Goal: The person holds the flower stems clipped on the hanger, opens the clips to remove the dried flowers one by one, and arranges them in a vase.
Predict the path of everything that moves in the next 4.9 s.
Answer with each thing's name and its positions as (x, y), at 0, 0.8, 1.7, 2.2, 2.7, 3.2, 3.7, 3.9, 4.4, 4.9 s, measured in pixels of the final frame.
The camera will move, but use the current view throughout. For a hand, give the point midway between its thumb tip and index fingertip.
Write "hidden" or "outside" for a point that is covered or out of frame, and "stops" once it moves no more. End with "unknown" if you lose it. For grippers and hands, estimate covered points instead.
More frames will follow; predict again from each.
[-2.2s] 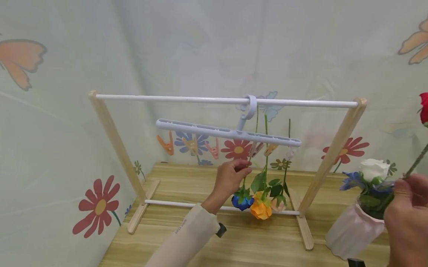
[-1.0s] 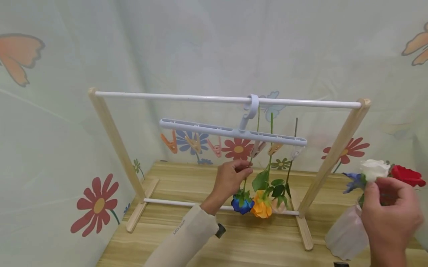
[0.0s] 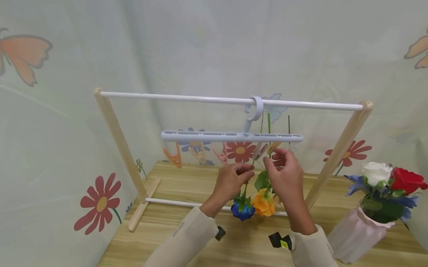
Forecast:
blue rose: (243, 209) (244, 211) (238, 215) (226, 222) (205, 227) (174, 210) (178, 202) (181, 200) (186, 191) (204, 183)
pale blue clip hanger: (233, 137) (238, 136) (239, 136) (239, 136) (240, 135) stops
left hand: (250, 170) (251, 171) (247, 174) (242, 183) (229, 191) (216, 190) (220, 189) (224, 192) (231, 197) (250, 201)
right hand: (264, 153) (259, 147) (259, 147) (260, 148) (259, 150) (262, 151) (243, 179) (235, 191) (236, 199) (252, 199)

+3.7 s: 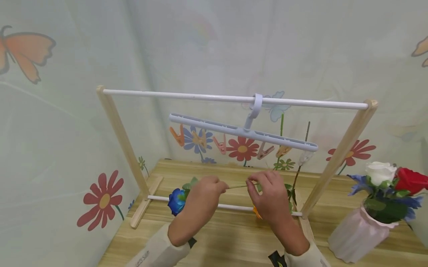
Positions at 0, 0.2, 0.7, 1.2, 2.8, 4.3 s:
blue rose: (179, 200) (182, 198) (187, 189) (205, 181) (418, 121) (380, 201)
orange rose: (257, 212) (257, 212) (257, 212) (257, 212) (257, 212) (267, 214)
left hand: (221, 188) (225, 190) (232, 196) (251, 200) (272, 166) (278, 170)
right hand: (244, 177) (236, 189) (237, 198) (253, 197) (414, 178) (406, 190)

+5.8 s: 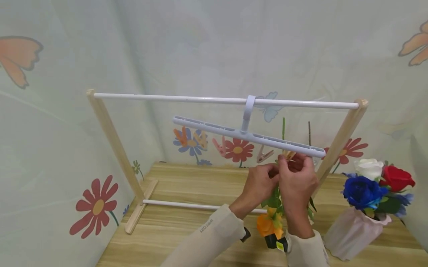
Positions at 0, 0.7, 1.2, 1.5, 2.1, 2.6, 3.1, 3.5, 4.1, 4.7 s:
orange rose: (270, 222) (264, 226) (245, 235) (227, 239) (229, 213) (172, 212) (177, 203) (182, 198) (192, 191) (295, 127)
left hand: (278, 172) (276, 174) (264, 184) (254, 193) (234, 198) (227, 204) (236, 201) (241, 199) (261, 202) (270, 197)
right hand: (282, 153) (282, 152) (283, 153) (284, 153) (285, 155) (259, 181) (240, 201) (243, 202) (256, 198) (305, 186)

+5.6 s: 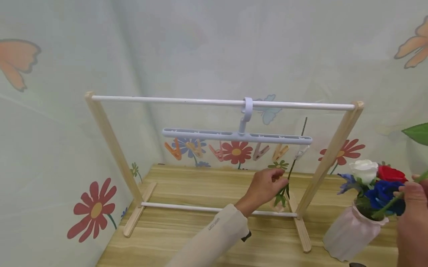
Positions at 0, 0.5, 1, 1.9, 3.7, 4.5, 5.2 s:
orange rose: (411, 183) (419, 168) (418, 175) (417, 187) (423, 207) stops
peach rose: (280, 204) (280, 204) (285, 209) (275, 212) (278, 214) (272, 223) (275, 223)
left hand: (282, 175) (290, 171) (290, 174) (289, 178) (288, 180) (287, 182) (288, 184)

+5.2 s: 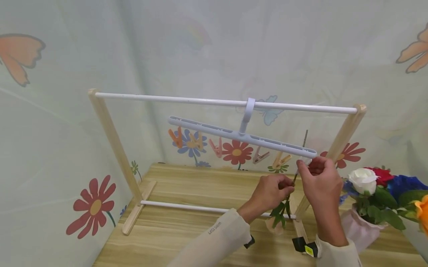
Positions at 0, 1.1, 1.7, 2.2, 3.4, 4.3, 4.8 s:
peach rose: (276, 222) (247, 229) (246, 222) (201, 213) (235, 174) (377, 137) (414, 133)
left hand: (288, 185) (269, 199) (260, 203) (245, 208) (271, 213) (318, 217) (339, 222)
right hand: (300, 160) (304, 157) (309, 155) (276, 183) (263, 214) (355, 192) (386, 186)

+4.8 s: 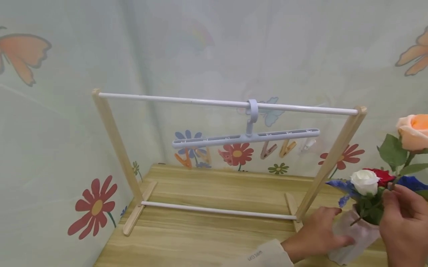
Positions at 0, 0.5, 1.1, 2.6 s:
right hand: (386, 186) (403, 177) (389, 179) unknown

